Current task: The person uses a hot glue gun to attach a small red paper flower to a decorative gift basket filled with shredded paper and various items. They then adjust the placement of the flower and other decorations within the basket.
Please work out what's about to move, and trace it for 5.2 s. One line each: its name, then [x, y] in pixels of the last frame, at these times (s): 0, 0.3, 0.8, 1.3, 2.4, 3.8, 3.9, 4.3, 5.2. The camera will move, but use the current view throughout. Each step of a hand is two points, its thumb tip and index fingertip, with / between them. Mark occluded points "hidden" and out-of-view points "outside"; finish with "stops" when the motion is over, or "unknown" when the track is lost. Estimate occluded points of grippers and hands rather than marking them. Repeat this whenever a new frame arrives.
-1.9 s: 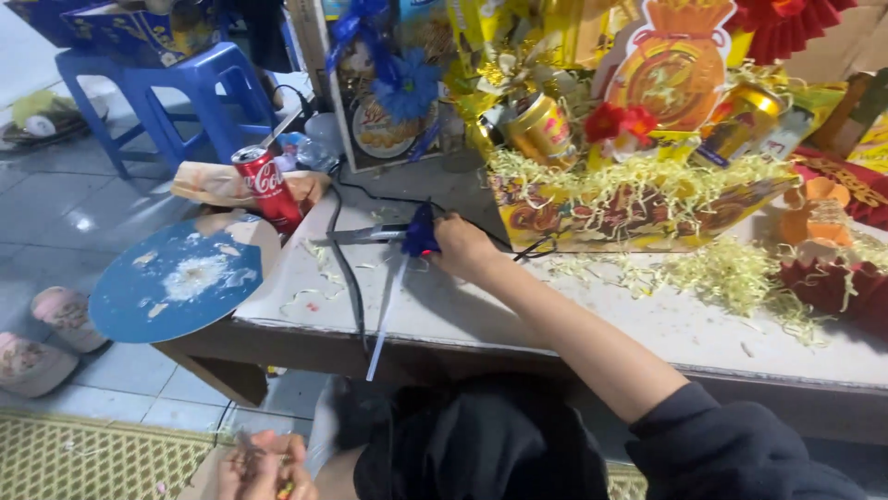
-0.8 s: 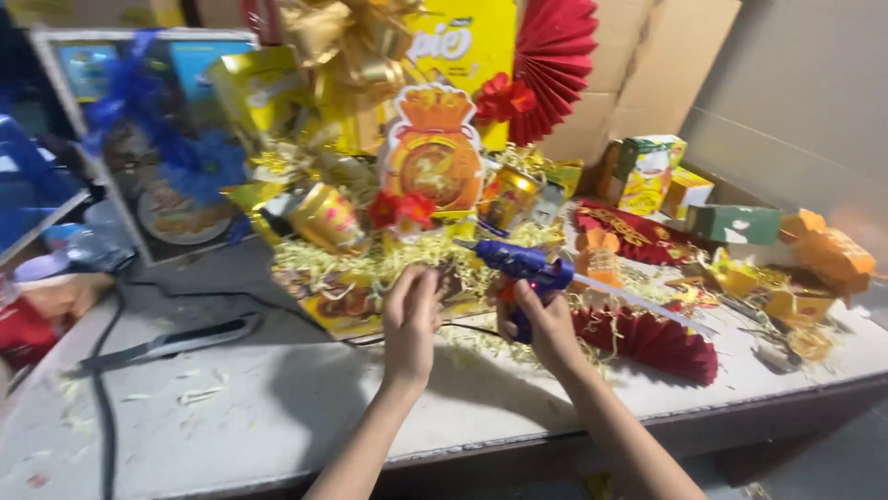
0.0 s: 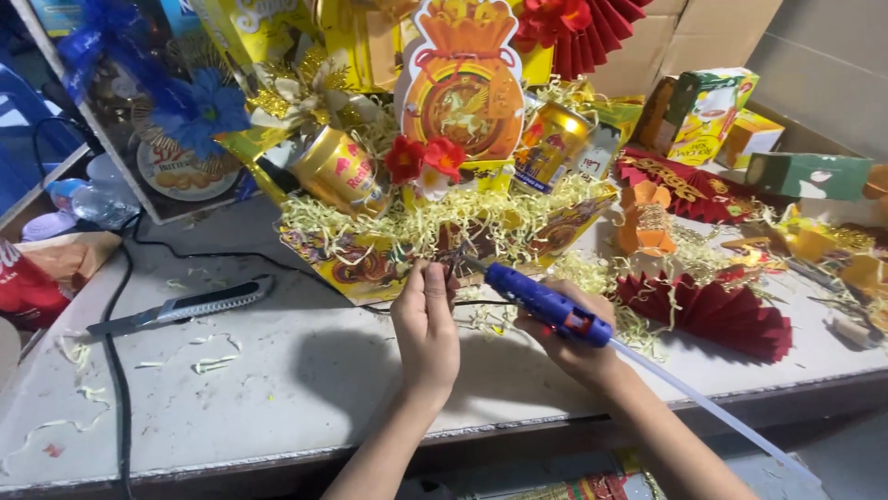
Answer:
blue hot glue gun: [551, 307] [552, 306] [540, 310] [537, 311] [540, 317] [540, 322] [546, 313] [547, 311] [550, 325]
left hand: [427, 267]/[453, 296] [434, 272]/[452, 296] [440, 271]/[449, 307] [440, 270]/[460, 296] [446, 274]/[457, 305] [440, 276]/[453, 310] [442, 277]/[455, 309] [447, 279]/[450, 303] [432, 271]/[445, 308]
right hand: [520, 316]/[533, 299] [519, 322]/[534, 298] [506, 327]/[523, 296] [501, 322]/[517, 297] [505, 324]/[523, 301] [508, 325]/[524, 309] [513, 320]/[527, 303] [514, 318]/[528, 308] [513, 334]/[533, 313]

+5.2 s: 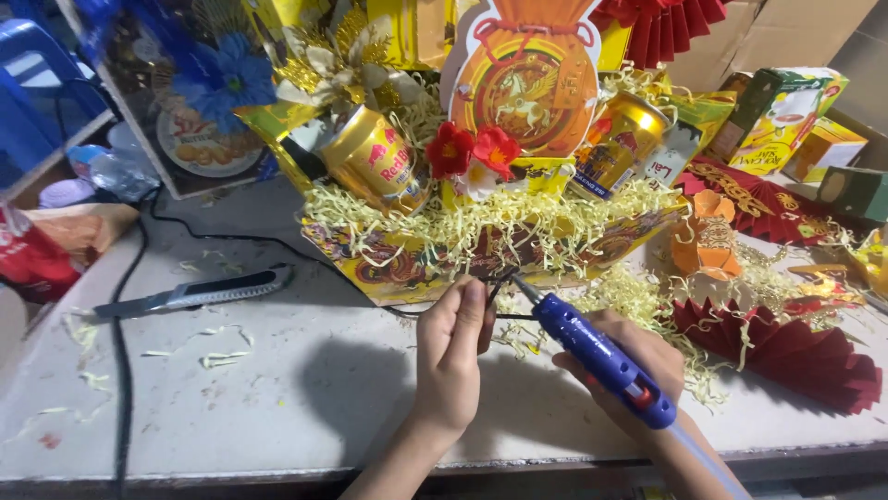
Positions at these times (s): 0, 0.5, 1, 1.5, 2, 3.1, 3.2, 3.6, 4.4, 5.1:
blue hot glue gun: [602, 357] [587, 342] [569, 330] [559, 308] [546, 324] [588, 335] [583, 335] [595, 343] [593, 352] [602, 338]
thin dark decorative twig: [497, 283] [478, 300] [476, 290] [445, 271] [449, 259] [473, 275] [481, 280] [490, 287] [485, 296] [486, 288]
left hand: [474, 287]/[485, 331] [464, 296]/[482, 326] [470, 291]/[480, 330] [422, 282]/[454, 298] [435, 269]/[460, 295] [460, 293]/[458, 278] [466, 297]/[464, 310] [473, 306]/[478, 344] [475, 316]/[495, 336] [473, 311]/[477, 352]
right hand: [558, 362]/[583, 341] [560, 350]/[580, 319] [546, 341]/[563, 309] [532, 318]/[545, 291] [521, 333]/[533, 298] [547, 327]/[561, 339] [546, 326]/[558, 338] [559, 331]/[575, 335] [562, 346]/[574, 357] [565, 333]/[582, 348]

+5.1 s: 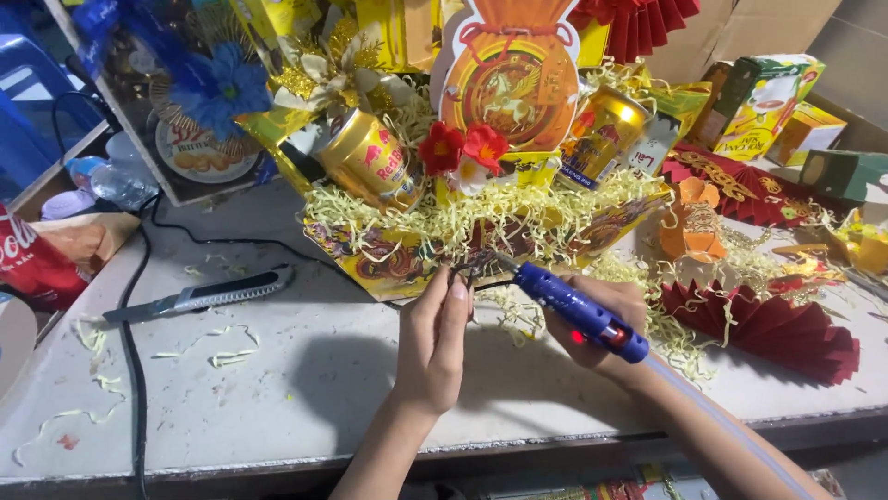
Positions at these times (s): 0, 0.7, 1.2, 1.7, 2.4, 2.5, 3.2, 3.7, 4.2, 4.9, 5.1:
blue hot glue gun: [580, 311] [560, 331] [573, 314] [578, 311] [578, 319] [579, 318] [572, 317] [566, 300] [244, 296] [256, 312] [256, 312]
thin dark decorative twig: [470, 268] [466, 276] [478, 271] [476, 268] [473, 267] [473, 266] [475, 271] [361, 312] outside [336, 371] [552, 286]
left hand: [459, 289]/[465, 327] [465, 287]/[465, 315] [467, 290]/[476, 320] [473, 292]/[479, 294] [467, 292]/[476, 308] [466, 292]/[477, 300] [464, 289]/[476, 320] [356, 345]/[387, 347] outside [350, 423]/[344, 433] [540, 350]/[557, 319]
right hand: [546, 308]/[562, 322] [539, 340]/[549, 329] [545, 318]/[558, 321] [546, 310]/[558, 316] [554, 314]/[576, 332] [552, 313]/[577, 332] [547, 318]/[564, 326] [532, 309]/[546, 306] [260, 334]/[268, 305] [363, 403]/[346, 388] [571, 307]/[552, 325]

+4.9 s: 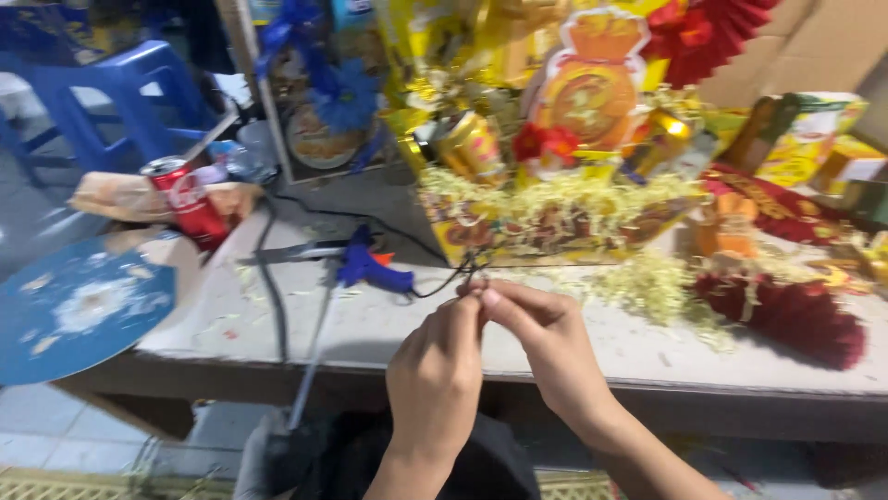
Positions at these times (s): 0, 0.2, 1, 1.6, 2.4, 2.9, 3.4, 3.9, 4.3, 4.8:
thin dark decorative twig: [472, 274] [625, 231] [666, 134] [618, 152] [626, 152] [618, 151] [626, 147] [623, 150] [619, 148] [626, 145]
left hand: [481, 305]/[478, 310] [612, 275]/[628, 249] [570, 90]/[554, 100] [602, 165]/[533, 66] [602, 170]/[538, 71] [606, 171]/[541, 73] [609, 161]/[541, 77] [603, 162]/[533, 83] stops
right hand: [487, 297]/[471, 292] [637, 248]/[622, 259] [680, 131]/[680, 122] [632, 156]/[644, 149] [645, 147]/[649, 149] [636, 144]/[640, 146] [631, 149]/[644, 134] [616, 157]/[633, 145] [616, 155]/[633, 141] [615, 156]/[648, 117]

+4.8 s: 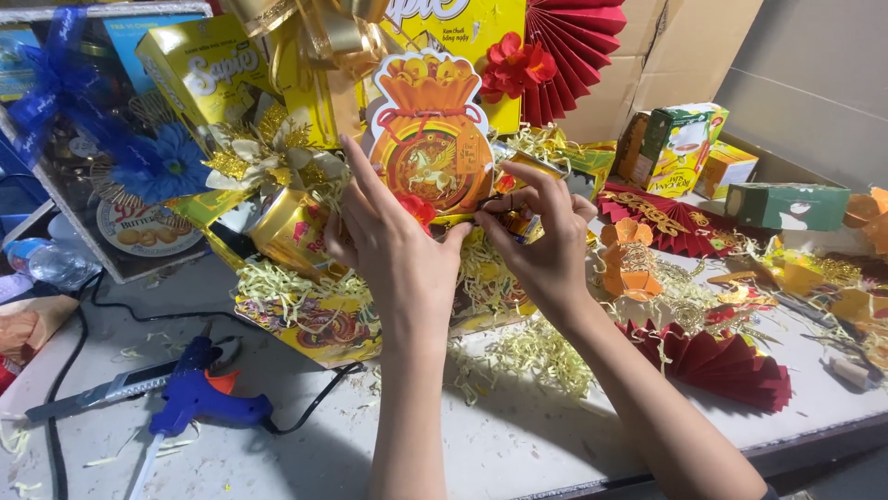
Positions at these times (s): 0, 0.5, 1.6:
right hand: [480, 217]/[503, 171] [477, 219]/[504, 166] [513, 214]/[554, 167]

